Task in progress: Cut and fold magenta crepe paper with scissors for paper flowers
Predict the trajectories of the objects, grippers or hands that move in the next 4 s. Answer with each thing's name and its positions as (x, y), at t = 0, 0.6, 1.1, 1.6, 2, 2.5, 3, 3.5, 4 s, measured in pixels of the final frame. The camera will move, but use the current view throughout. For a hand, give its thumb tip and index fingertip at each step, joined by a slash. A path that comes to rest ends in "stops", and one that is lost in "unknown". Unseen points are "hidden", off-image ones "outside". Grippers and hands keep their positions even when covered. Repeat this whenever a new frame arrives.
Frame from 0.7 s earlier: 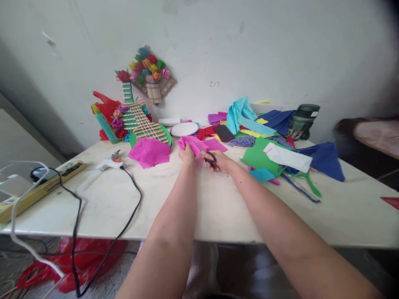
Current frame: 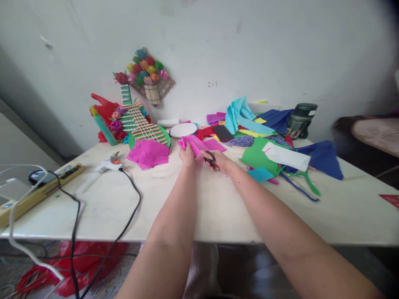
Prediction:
right hand: (200, 151)/(202, 159) (199, 152)/(202, 158) (200, 152)/(203, 158) (202, 151)/(204, 157) (202, 149)/(208, 153) (202, 151)/(205, 152) (202, 150)/(206, 159) stops

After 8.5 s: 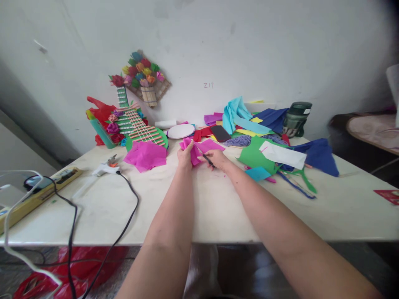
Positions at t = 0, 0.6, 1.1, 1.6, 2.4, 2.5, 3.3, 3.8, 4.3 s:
right hand: (195, 158)/(202, 160) (199, 154)/(205, 160) (199, 152)/(204, 159) (200, 151)/(204, 159) (200, 150)/(204, 157) (200, 150)/(203, 157) (200, 150)/(204, 158) (198, 151)/(204, 157) (197, 153)/(203, 157)

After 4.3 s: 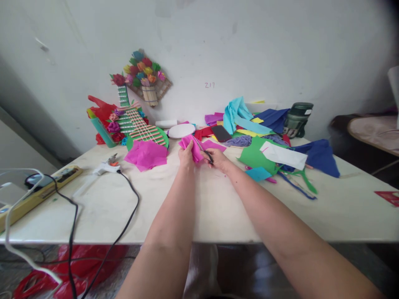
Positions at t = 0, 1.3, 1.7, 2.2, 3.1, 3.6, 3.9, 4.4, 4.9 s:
right hand: (198, 152)/(204, 157) (212, 149)/(208, 155) (206, 148)/(204, 155) (203, 147)/(201, 154) (200, 147)/(201, 154) (204, 145)/(200, 152) (204, 145)/(202, 153) (202, 145)/(204, 153) (205, 144)/(202, 152)

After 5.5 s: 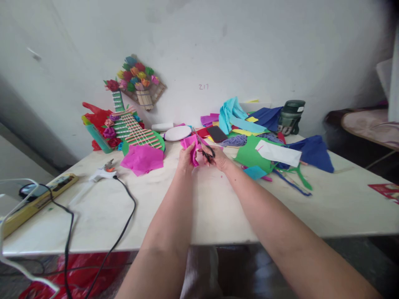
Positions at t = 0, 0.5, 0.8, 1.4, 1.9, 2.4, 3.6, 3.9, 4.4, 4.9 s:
black-handled scissors: (204, 150) (205, 150) (203, 150) (207, 142) (210, 156) (211, 162) stops
magenta crepe paper piece: (191, 147) (191, 147) (192, 148) (189, 150) (192, 151) (195, 151) (196, 152) (200, 150) (202, 151) (205, 151)
right hand: (201, 145)/(198, 152) (200, 145)/(201, 152) (198, 146)/(202, 153) (209, 139)/(201, 146) (210, 158)/(215, 154) (210, 149)/(209, 146) (199, 151)/(202, 153) (205, 148)/(207, 151) (210, 146)/(213, 148) (211, 144)/(216, 148)

